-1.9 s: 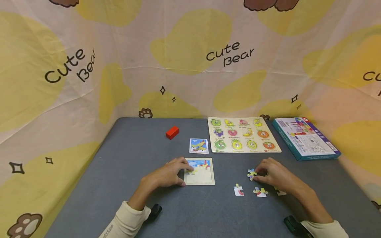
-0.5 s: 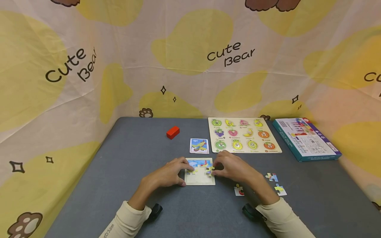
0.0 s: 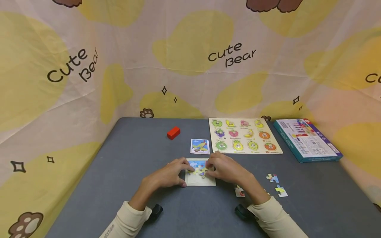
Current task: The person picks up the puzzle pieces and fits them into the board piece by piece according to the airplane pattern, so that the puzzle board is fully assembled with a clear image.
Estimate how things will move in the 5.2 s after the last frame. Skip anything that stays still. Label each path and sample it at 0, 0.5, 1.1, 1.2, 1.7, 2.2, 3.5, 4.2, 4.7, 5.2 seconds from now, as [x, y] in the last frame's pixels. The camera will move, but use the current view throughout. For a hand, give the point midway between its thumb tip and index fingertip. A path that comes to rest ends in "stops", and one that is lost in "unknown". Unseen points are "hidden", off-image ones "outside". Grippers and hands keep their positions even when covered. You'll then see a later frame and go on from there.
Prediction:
right hand: [205, 172] [202, 173] [198, 173] [198, 173] [198, 173] [198, 172] [247, 171] [267, 176] [270, 179] [274, 180]

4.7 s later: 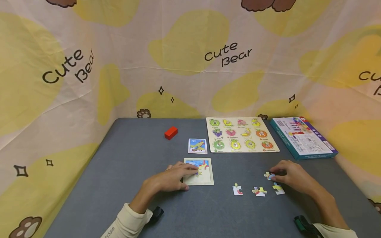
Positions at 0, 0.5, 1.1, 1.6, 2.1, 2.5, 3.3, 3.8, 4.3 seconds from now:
blue jigsaw edge piece with yellow and red marks: [270, 176] [270, 175] [270, 174] [259, 173] [242, 172] [230, 170] [210, 172] [206, 170] [205, 170]
right hand: [268, 177] [271, 178] [271, 178] [260, 177] [243, 176] [232, 174] [212, 174] [207, 174] [206, 172]

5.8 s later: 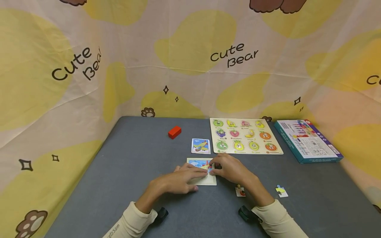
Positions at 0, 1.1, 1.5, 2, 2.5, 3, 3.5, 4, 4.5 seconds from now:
white jigsaw corner piece with red wheel: [240, 191] [240, 191] [240, 192] [240, 191] [240, 191] [239, 191] [239, 190] [235, 187] [226, 181]
left hand: [200, 182] [201, 183] [201, 183] [198, 180] [193, 178] stops
right hand: [208, 170] [227, 180] [236, 188] [241, 194] [241, 194] [239, 194] [239, 194] [235, 191] [226, 185]

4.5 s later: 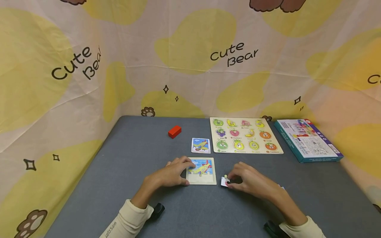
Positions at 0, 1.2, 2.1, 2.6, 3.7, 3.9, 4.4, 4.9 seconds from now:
white jigsaw corner piece with red wheel: [226, 181] [195, 177] stops
right hand: [226, 185] [196, 178] [192, 179] [191, 179] [211, 174] [219, 175] [239, 181] [255, 190]

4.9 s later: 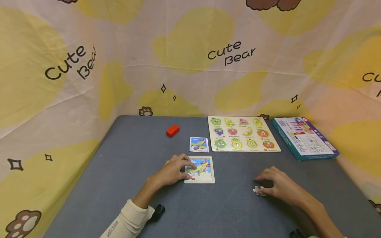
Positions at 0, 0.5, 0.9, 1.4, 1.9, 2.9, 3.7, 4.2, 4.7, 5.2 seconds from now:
yellow, red and white jigsaw piece: [260, 190] [260, 191] [261, 191] [259, 190] [250, 181] [220, 177] [200, 177] stops
right hand: [253, 189] [259, 195] [260, 196] [259, 194] [250, 185] [221, 179] [202, 179] [199, 179] stops

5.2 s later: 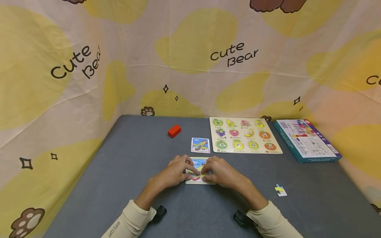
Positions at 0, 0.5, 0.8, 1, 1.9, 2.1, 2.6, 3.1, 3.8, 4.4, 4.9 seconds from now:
yellow, blue and white jigsaw corner piece: [280, 190] [280, 190] [280, 190] [280, 190] [280, 190] [280, 190] [280, 191] [281, 191] [281, 192] [272, 187] [254, 180]
right hand: [200, 178] [200, 177] [205, 175] [212, 174] [262, 181] [269, 184] [278, 191] [280, 193] [281, 196] [272, 191] [252, 184]

